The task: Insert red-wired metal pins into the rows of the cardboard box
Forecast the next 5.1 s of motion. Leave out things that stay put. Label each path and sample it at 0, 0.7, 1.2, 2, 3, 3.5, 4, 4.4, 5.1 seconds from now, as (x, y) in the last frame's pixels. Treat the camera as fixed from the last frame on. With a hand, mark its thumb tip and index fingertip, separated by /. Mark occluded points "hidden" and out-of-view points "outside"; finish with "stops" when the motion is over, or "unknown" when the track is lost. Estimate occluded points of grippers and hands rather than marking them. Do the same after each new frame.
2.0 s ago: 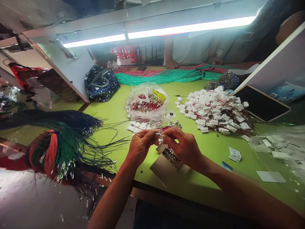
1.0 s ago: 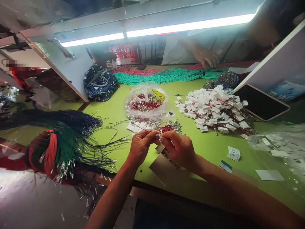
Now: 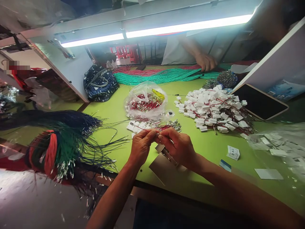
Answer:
short red wire with metal ends: (151, 130) (162, 129) (172, 135) hidden hidden hidden hidden hidden hidden
short red wire with metal ends: hidden hidden hidden hidden (145, 97) (140, 94) (160, 131) (163, 133) (163, 135)
left hand: (157, 131)/(158, 133) (157, 130)/(160, 129) (150, 131)/(150, 129) (143, 124)/(146, 124) (145, 98)/(146, 101) (144, 95)/(141, 93) (157, 127)/(154, 127) (166, 132)/(159, 131) (167, 134)/(159, 133)
right hand: (161, 136)/(161, 140) (169, 128)/(169, 132) (180, 133)/(182, 138) (172, 150)/(171, 154) (175, 149)/(172, 152) (179, 144)/(176, 144) (176, 136)/(173, 135) (175, 136)/(172, 136) (175, 138)/(171, 142)

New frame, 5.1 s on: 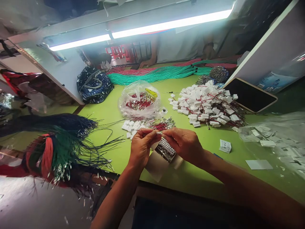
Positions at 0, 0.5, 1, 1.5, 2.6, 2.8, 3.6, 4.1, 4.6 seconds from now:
small open cardboard box of metal pins: (163, 154) (163, 154) (163, 154) (163, 154) (161, 155) (159, 158) (162, 157) (164, 158) (163, 161)
short red wire with metal ends: (154, 132) (154, 134) (156, 129) (168, 123) hidden hidden hidden hidden hidden
left hand: (157, 131)/(150, 131) (158, 134)/(153, 134) (152, 128)/(150, 125) (147, 135)/(146, 133) (158, 157)/(159, 150) (155, 157)/(155, 146) (156, 161)/(156, 145) (159, 162)/(159, 146) (159, 162)/(159, 146)
right hand: (165, 135)/(162, 139) (164, 137)/(161, 141) (165, 129)/(165, 132) (172, 125)/(170, 123) (168, 149)/(170, 153) (159, 150)/(162, 152) (176, 141)/(180, 146) (170, 148)/(172, 153) (164, 145)/(166, 149)

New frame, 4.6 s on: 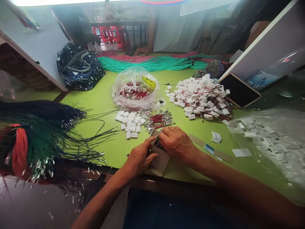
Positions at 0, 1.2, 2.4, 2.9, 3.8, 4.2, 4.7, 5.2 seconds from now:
short red wire with metal ends: hidden hidden hidden (138, 82) (139, 116) (147, 121) (146, 123) (151, 125)
left hand: (155, 154)/(156, 138) (156, 153)/(155, 137) (139, 99)/(139, 99) (138, 84)/(141, 83) (139, 114)/(136, 113) (150, 120)/(141, 117) (149, 120)/(138, 119) (155, 125)/(152, 124)
right hand: (162, 137)/(163, 141) (167, 143)/(169, 148) (168, 144)/(165, 147) (165, 142)/(162, 146) (164, 126)/(160, 126) (162, 127)/(160, 126) (158, 128)/(158, 128) (160, 126)/(161, 128)

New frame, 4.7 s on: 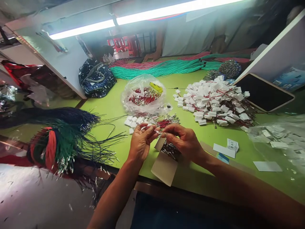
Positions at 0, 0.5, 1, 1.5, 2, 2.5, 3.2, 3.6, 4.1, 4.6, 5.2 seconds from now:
short red wire with metal ends: (152, 129) (156, 131) (159, 134) (162, 133) (174, 119) hidden hidden hidden hidden hidden hidden
left hand: (154, 126)/(145, 125) (160, 131)/(158, 130) (162, 134)/(161, 133) (162, 133)/(162, 130) (162, 137)/(162, 136) (161, 137)/(164, 137) (141, 101)/(143, 102) (147, 104)/(146, 104) (145, 100)/(147, 99) (148, 103)/(148, 102) (146, 102)/(145, 97)
right hand: (163, 135)/(163, 134) (165, 133)/(166, 134) (169, 135)/(168, 140) (168, 134)/(168, 137) (179, 122)/(179, 119) (171, 148)/(173, 154) (174, 144)/(176, 152) (179, 140)/(181, 149) (173, 141)/(165, 142) (176, 141)/(169, 142) (174, 137)/(168, 137)

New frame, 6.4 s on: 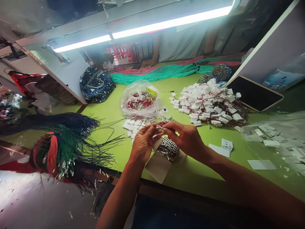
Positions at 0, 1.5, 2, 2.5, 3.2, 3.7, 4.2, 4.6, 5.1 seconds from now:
short red wire with metal ends: (156, 128) (156, 127) (166, 121) hidden hidden hidden hidden hidden hidden
short red wire with metal ends: hidden hidden hidden hidden hidden hidden hidden (144, 98) (150, 128)
left hand: (156, 125)/(154, 125) (146, 123)/(145, 121) (137, 109)/(140, 109) unknown
right hand: (165, 130)/(161, 131) (168, 128)/(167, 130) (171, 122)/(173, 125) (166, 151)/(166, 155) (169, 152)/(167, 155) (165, 148)/(161, 153) (165, 146)/(160, 150) (169, 142)/(163, 142) (162, 130)/(160, 130)

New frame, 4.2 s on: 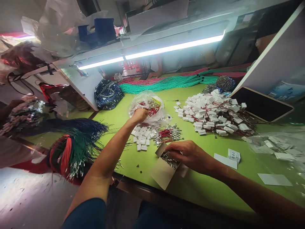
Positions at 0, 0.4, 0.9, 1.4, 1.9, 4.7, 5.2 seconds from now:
short red wire with metal ends: hidden (150, 106) (154, 134) (159, 138) (158, 139) hidden hidden
short red wire with metal ends: hidden hidden hidden hidden hidden (143, 108) (134, 107)
right hand: (168, 151)/(164, 155) (172, 147)/(167, 148) (166, 137)/(164, 136) (167, 138)/(165, 138) (164, 140)/(164, 142) (171, 157)/(169, 161) (170, 153)/(167, 157)

